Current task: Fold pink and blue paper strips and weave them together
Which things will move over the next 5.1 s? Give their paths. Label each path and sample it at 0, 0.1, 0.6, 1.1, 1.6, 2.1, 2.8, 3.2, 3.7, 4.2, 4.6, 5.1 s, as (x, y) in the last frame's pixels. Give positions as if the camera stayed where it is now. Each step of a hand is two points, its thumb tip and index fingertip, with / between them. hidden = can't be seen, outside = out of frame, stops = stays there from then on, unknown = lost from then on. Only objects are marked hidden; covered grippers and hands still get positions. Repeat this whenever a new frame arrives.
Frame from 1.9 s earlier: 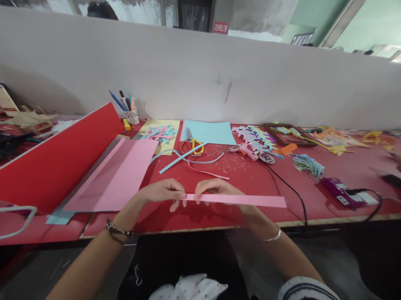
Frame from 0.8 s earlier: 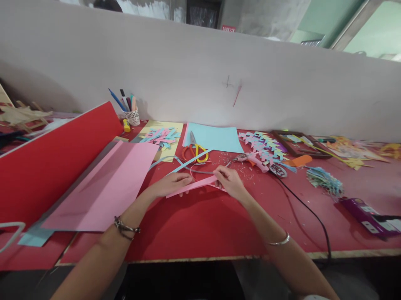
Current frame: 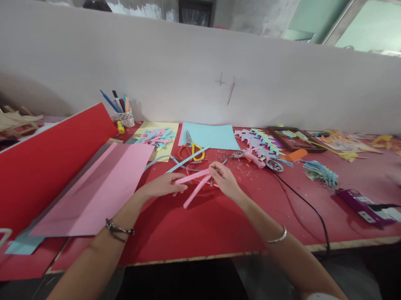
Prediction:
pink paper strip: (200, 176) (201, 175) (195, 180) (196, 182) (196, 175) (194, 176) (193, 176) (194, 175) (194, 175) (191, 169) (191, 163) (193, 162)
left hand: (191, 187)/(187, 188) (192, 185)/(191, 188) (196, 177)/(200, 186) (199, 186)/(188, 191) (190, 180)/(189, 182) (192, 179)/(193, 175) (193, 176)/(196, 179) (191, 173)/(193, 181) (191, 172)/(196, 180) (177, 160)/(179, 171) (171, 157)/(174, 165) (171, 156)/(173, 165)
right hand: (208, 168)/(210, 173) (208, 168)/(210, 173) (209, 167)/(209, 170) (199, 180)/(199, 181) (210, 174)/(211, 177) (200, 178)/(204, 187) (196, 182)/(205, 192) (196, 179)/(196, 176) (198, 178)/(196, 187) (203, 176)/(202, 184) (209, 166)/(207, 172) (212, 162)/(213, 173)

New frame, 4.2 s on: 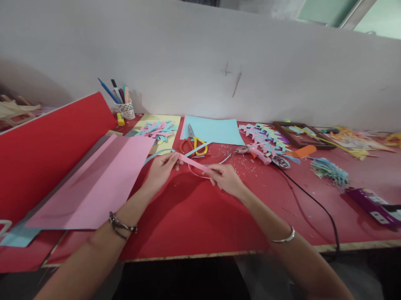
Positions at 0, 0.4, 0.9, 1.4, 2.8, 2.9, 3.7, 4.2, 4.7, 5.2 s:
pink paper strip: (193, 163) (193, 157) (195, 156) (197, 157) (193, 160) (192, 160) (189, 165) (207, 170) (207, 224) (212, 227)
left hand: (179, 154)/(180, 165) (172, 150)/(175, 159) (173, 149)/(175, 159) (175, 148)/(175, 158) (177, 155)/(177, 163) (176, 155)/(176, 160) (173, 149)/(173, 154) (164, 146)/(167, 153) (195, 168)/(189, 177) (200, 170)/(195, 180)
right hand: (206, 171)/(204, 180) (213, 160)/(210, 166) (216, 156)/(216, 168) (222, 155)/(224, 172) (211, 159)/(219, 177) (209, 162)/(218, 178) (198, 176)/(200, 169) (205, 173)/(204, 179) (197, 179)/(205, 177) (201, 169)/(205, 178)

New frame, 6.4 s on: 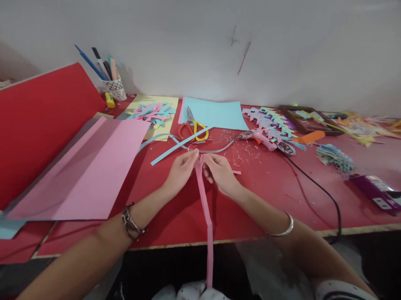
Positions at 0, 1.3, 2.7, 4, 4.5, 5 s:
pink paper strip: (208, 218) (202, 212) (203, 195) (194, 192) (195, 191) (196, 186)

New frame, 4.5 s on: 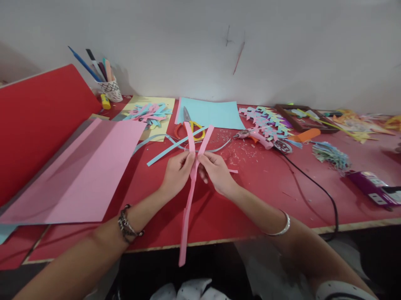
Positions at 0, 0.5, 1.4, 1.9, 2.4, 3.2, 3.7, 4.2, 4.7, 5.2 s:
pink paper strip: (191, 190) (192, 185) (193, 183) (195, 182) (193, 172) (193, 172) (193, 172) (197, 170) (199, 167) (198, 166)

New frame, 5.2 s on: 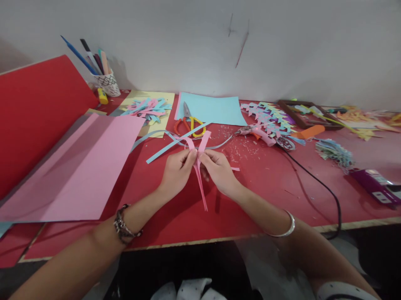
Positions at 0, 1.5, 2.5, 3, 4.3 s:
left hand: (195, 151)/(190, 167) (195, 151)/(193, 164) (200, 161)/(195, 165) (197, 155)/(194, 166) (195, 151)/(189, 168)

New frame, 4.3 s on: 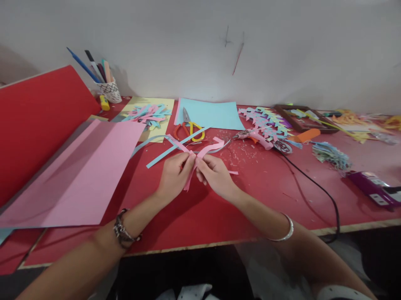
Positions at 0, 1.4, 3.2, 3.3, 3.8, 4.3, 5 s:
pink paper strip: (194, 161) (195, 155) (190, 161) (188, 158) (186, 170) (179, 198) (188, 198)
torn pink paper strip half: hidden hidden (180, 143) (177, 141) (172, 144) (169, 149) (179, 159)
right hand: (195, 159)/(200, 172) (196, 159)/(199, 172) (183, 194)/(187, 196) (181, 195)/(185, 195) (187, 166)/(184, 171) (188, 176)/(176, 180) (202, 172)/(193, 178)

